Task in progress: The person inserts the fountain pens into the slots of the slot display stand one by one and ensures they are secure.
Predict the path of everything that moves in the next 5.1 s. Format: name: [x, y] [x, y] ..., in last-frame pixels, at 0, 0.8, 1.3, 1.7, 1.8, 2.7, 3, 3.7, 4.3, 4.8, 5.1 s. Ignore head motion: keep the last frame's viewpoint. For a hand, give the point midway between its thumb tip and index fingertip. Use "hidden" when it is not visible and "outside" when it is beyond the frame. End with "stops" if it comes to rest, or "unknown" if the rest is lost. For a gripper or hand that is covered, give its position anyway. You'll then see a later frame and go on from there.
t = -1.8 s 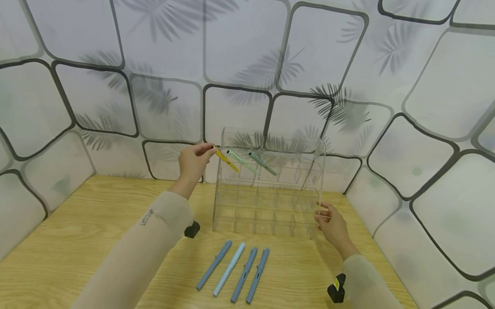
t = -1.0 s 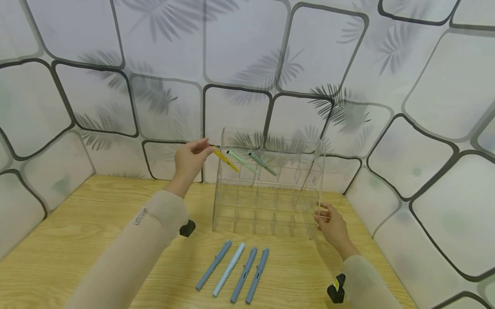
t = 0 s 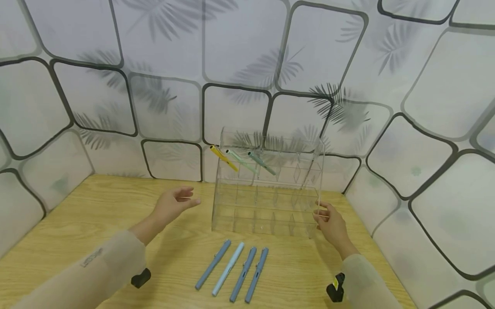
slate blue fountain pen: [213, 264] [213, 264] [213, 264] [213, 264] [213, 264] [211, 265] [220, 256] [227, 222] [237, 194] [241, 182] [245, 182]
left hand: [197, 194] [212, 244] [221, 250] [221, 255] [221, 255] [220, 250] [222, 239] [221, 211] [229, 188] [235, 179] [240, 180]

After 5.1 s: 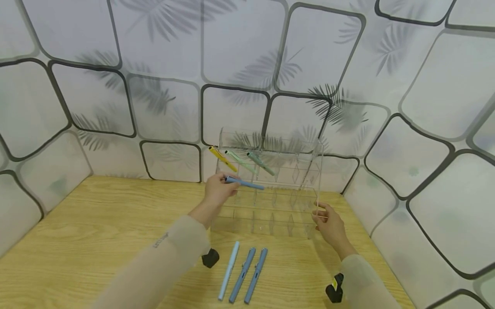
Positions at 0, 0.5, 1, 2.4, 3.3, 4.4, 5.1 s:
slate blue fountain pen: [244, 183] [250, 185] [255, 187] [258, 190] stops
left hand: [239, 181] [246, 183] [252, 183] [249, 181] [251, 181] [246, 178] [219, 184]

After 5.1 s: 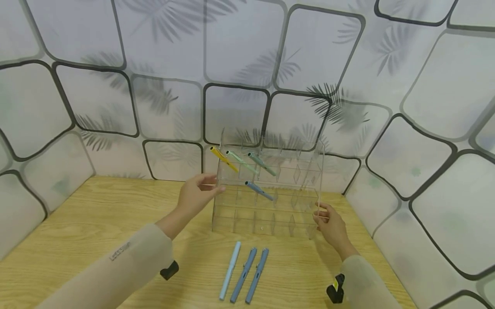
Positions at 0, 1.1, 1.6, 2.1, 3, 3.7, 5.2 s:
light blue fountain pen: [230, 270] [230, 270] [230, 270] [229, 270] [222, 261] [234, 241] [227, 182]
left hand: [221, 182] [230, 244] [238, 252] [235, 257] [232, 248] [228, 225] [219, 181]

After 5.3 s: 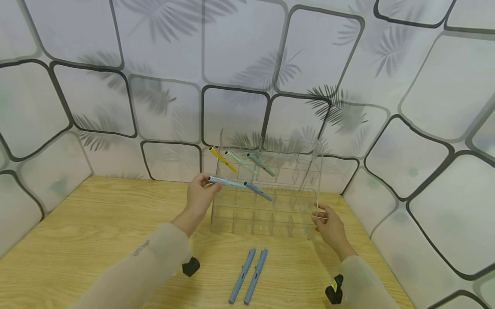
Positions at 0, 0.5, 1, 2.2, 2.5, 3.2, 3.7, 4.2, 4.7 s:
light blue fountain pen: [228, 183] [232, 186] [236, 187] stops
left hand: [219, 182] [225, 184] [230, 185] [228, 181] [228, 181] [221, 176] [206, 186] [205, 215] [224, 239]

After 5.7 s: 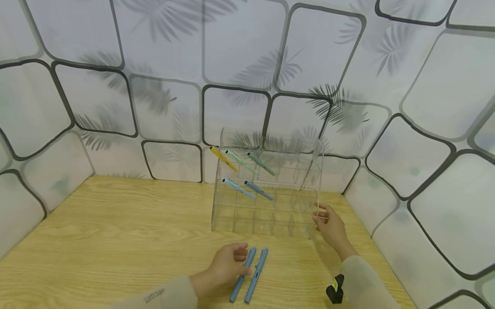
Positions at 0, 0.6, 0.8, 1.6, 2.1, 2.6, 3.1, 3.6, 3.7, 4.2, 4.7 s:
slate blue fountain pen: [243, 275] [242, 272] [241, 270] [231, 262] [236, 255] [232, 241] [223, 220] [207, 192] [204, 186] [204, 176] [213, 181]
left hand: [250, 259] [247, 261] [246, 259] [239, 248] [238, 245] [232, 233] [219, 215] [204, 186] [201, 181] [202, 172] [211, 178]

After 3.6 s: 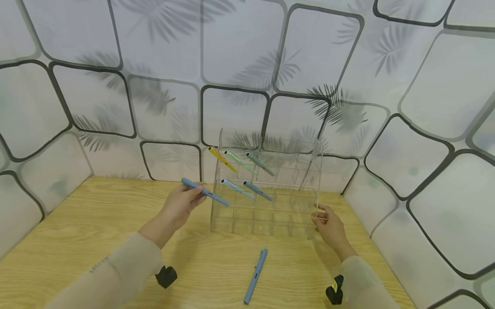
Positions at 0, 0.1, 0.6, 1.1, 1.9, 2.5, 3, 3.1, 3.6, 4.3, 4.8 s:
slate blue fountain pen: [206, 192] [203, 186] [203, 177] [212, 182] [219, 187] stops
left hand: [203, 187] [200, 181] [201, 173] [210, 179] [217, 184] [214, 181] [208, 175] stops

